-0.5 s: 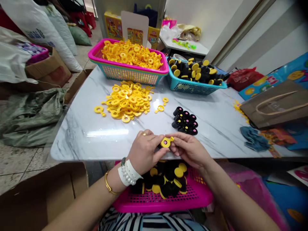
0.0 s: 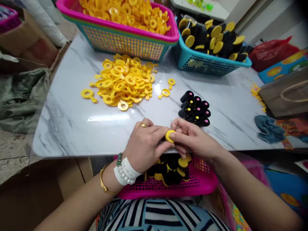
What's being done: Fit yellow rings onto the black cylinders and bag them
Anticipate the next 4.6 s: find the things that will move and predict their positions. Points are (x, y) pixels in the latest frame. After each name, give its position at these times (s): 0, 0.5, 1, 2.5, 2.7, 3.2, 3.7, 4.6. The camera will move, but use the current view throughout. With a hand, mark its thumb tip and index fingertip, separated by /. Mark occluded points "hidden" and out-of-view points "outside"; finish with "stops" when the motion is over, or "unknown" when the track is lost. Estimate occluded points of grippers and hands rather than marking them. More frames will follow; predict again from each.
yellow ring cap: hidden hidden hidden (181, 134) (181, 134) (180, 163) (205, 147) (185, 137)
black cylinder: (183, 113) (183, 113) (183, 113) (183, 113) (183, 113) (183, 113) (176, 128) (176, 139)
left hand: (175, 144)/(172, 136) (170, 143)/(167, 136) (169, 144)/(163, 137) (179, 129)/(178, 129) (170, 120)/(171, 119) (189, 119)/(183, 105) (178, 132)/(176, 126) (182, 145)/(182, 137)
right hand: (171, 134)/(173, 133) (166, 138)/(171, 137) (170, 138)/(172, 134) (186, 139)/(184, 127) (175, 144)/(179, 129) (184, 163)/(182, 165) (206, 145)/(206, 145) (190, 137)/(187, 136)

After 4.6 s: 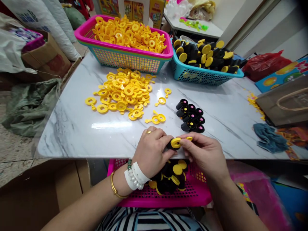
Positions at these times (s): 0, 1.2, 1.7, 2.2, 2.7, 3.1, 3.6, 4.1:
yellow ring cap: (176, 142) (176, 144) (176, 146) (178, 140) (194, 180) hidden hidden hidden
black cylinder: (170, 144) (169, 148) (171, 148) (173, 142) (186, 181) hidden hidden hidden
yellow ring cap: (161, 118) (161, 118) (161, 118) (161, 118) (161, 118) (161, 118) (156, 117) (170, 122)
black cylinder: (187, 126) (187, 126) (187, 126) (187, 126) (187, 126) (187, 126) (152, 136) (156, 140)
left hand: (175, 150)/(175, 142) (179, 150)/(179, 139) (179, 152)/(177, 145) (176, 149)/(168, 142) (179, 156)/(177, 141) (188, 132)/(183, 125) (153, 140)/(152, 132) (160, 146)/(157, 135)
right hand: (180, 142)/(179, 141) (180, 137)/(177, 142) (175, 141)/(179, 141) (176, 147)/(176, 141) (194, 189)/(193, 178) (198, 162)/(193, 157) (155, 122)/(158, 119) (162, 129)/(167, 128)

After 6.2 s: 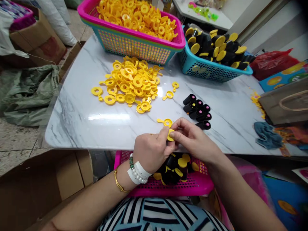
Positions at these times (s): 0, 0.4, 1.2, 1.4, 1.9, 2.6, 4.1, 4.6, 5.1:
yellow ring cap: (170, 135) (169, 136) (169, 137) (173, 148) (180, 180) hidden hidden hidden hidden
black cylinder: (168, 141) (165, 141) (165, 142) (167, 151) (174, 184) hidden hidden hidden hidden
yellow ring cap: (167, 123) (167, 123) (167, 123) (167, 123) (175, 127) (191, 143) (200, 143) (195, 146) (190, 141)
black cylinder: (190, 107) (190, 107) (190, 107) (190, 107) (190, 107) (190, 107) (176, 126) (181, 140) (179, 143)
left hand: (172, 140)/(168, 129) (172, 142)/(166, 132) (170, 144)/(165, 134) (174, 156)/(165, 147) (171, 138)/(171, 130) (187, 116)/(189, 107) (176, 132)/(176, 123) (181, 145)/(183, 139) (183, 145)/(181, 142)
right hand: (167, 134)/(171, 133) (166, 137)/(169, 136) (168, 139)/(172, 134) (168, 161)/(172, 149) (183, 184)/(182, 170) (179, 157)/(178, 145) (197, 137)/(192, 137) (193, 142)/(190, 142) (189, 135)/(189, 138)

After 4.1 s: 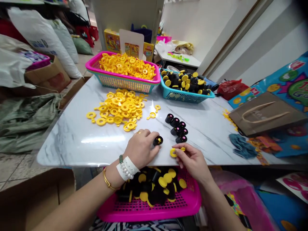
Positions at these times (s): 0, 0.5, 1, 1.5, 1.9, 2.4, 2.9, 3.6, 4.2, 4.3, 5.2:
yellow ring cap: (174, 153) (167, 155) (165, 152) (165, 152) (166, 151) (166, 155) (165, 151) (165, 187) hidden hidden hidden
black cylinder: (158, 141) (162, 153) (161, 155) (162, 158) (162, 154) (161, 158) (161, 154) (158, 191) hidden hidden hidden
yellow ring cap: hidden hidden hidden hidden hidden hidden hidden (129, 126) (189, 156) (196, 148) (170, 150)
black cylinder: (181, 139) (181, 139) (181, 139) (181, 139) (181, 139) (181, 139) (181, 139) (181, 139) (181, 139) (181, 139) (164, 152)
left hand: (158, 146)/(158, 137) (163, 157)/(164, 152) (164, 157)/(163, 155) (168, 160)/(168, 145) (167, 158)/(166, 150) (169, 161)/(165, 157) (170, 161)/(160, 155) (127, 133)/(126, 132) (181, 159)/(181, 157) (181, 153)/(180, 145) (169, 155)/(169, 149)
right hand: (175, 149)/(173, 149) (170, 153)/(170, 154) (166, 147)/(169, 150) (167, 147)/(170, 152) (166, 151)/(169, 151) (166, 152)/(170, 153) (163, 153)/(167, 155) (166, 186)/(165, 179) (189, 152)/(188, 154) (194, 148)/(197, 152) (171, 146)/(175, 149)

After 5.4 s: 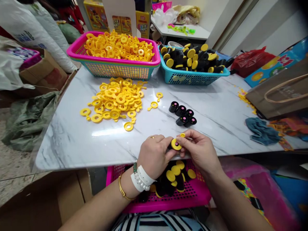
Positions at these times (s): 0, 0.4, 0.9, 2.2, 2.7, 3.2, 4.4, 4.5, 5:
yellow ring cap: (177, 144) (176, 142) (174, 145) (178, 147) (169, 158) hidden hidden hidden hidden
black cylinder: (171, 146) (172, 146) (170, 145) (173, 149) (164, 160) hidden hidden hidden hidden
yellow ring cap: (128, 126) (128, 126) (128, 126) (128, 126) (128, 126) (182, 149) (173, 142) stops
black cylinder: (181, 121) (181, 121) (181, 121) (181, 121) (181, 121) (181, 121) (166, 144) (167, 143) (172, 147)
left hand: (177, 150)/(174, 146) (177, 151)/(174, 146) (182, 151)/(181, 144) (184, 154)/(172, 147) (152, 149)/(146, 139) (175, 154)/(178, 156) (172, 147)/(170, 140) (172, 147)/(170, 141) (173, 142)/(172, 142)
right hand: (176, 138)/(181, 141) (175, 139)/(181, 141) (175, 141)/(181, 142) (174, 144)/(174, 141) (164, 163)/(164, 159) (184, 155)/(179, 144) (172, 137)/(176, 140) stops

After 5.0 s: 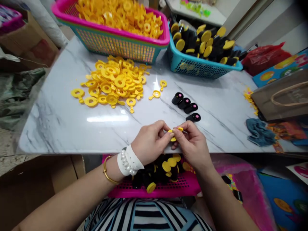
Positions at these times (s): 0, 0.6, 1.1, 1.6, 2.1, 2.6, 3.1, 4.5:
yellow ring cap: (173, 134) (172, 138) (173, 139) (169, 159) hidden hidden hidden hidden
black cylinder: (171, 141) (167, 141) (167, 142) (163, 165) hidden hidden hidden hidden
yellow ring cap: (131, 101) (131, 101) (131, 101) (131, 101) (145, 119) hidden hidden (161, 130)
black cylinder: (193, 117) (193, 117) (193, 117) (193, 117) (193, 117) (193, 117) (187, 121) (155, 134)
left hand: (173, 135)/(171, 135) (176, 144)/(176, 137) (178, 145)/(170, 140) (151, 146)/(160, 127) (145, 122)/(145, 121) (181, 121)/(182, 121) (188, 125)/(189, 116) (157, 130)/(157, 134)
right hand: (172, 130)/(177, 133) (178, 136)/(179, 138) (172, 135)/(176, 136) (162, 168)/(161, 159) (174, 158)/(172, 151) (184, 133)/(181, 134) (191, 127)/(188, 121) (156, 136)/(153, 127)

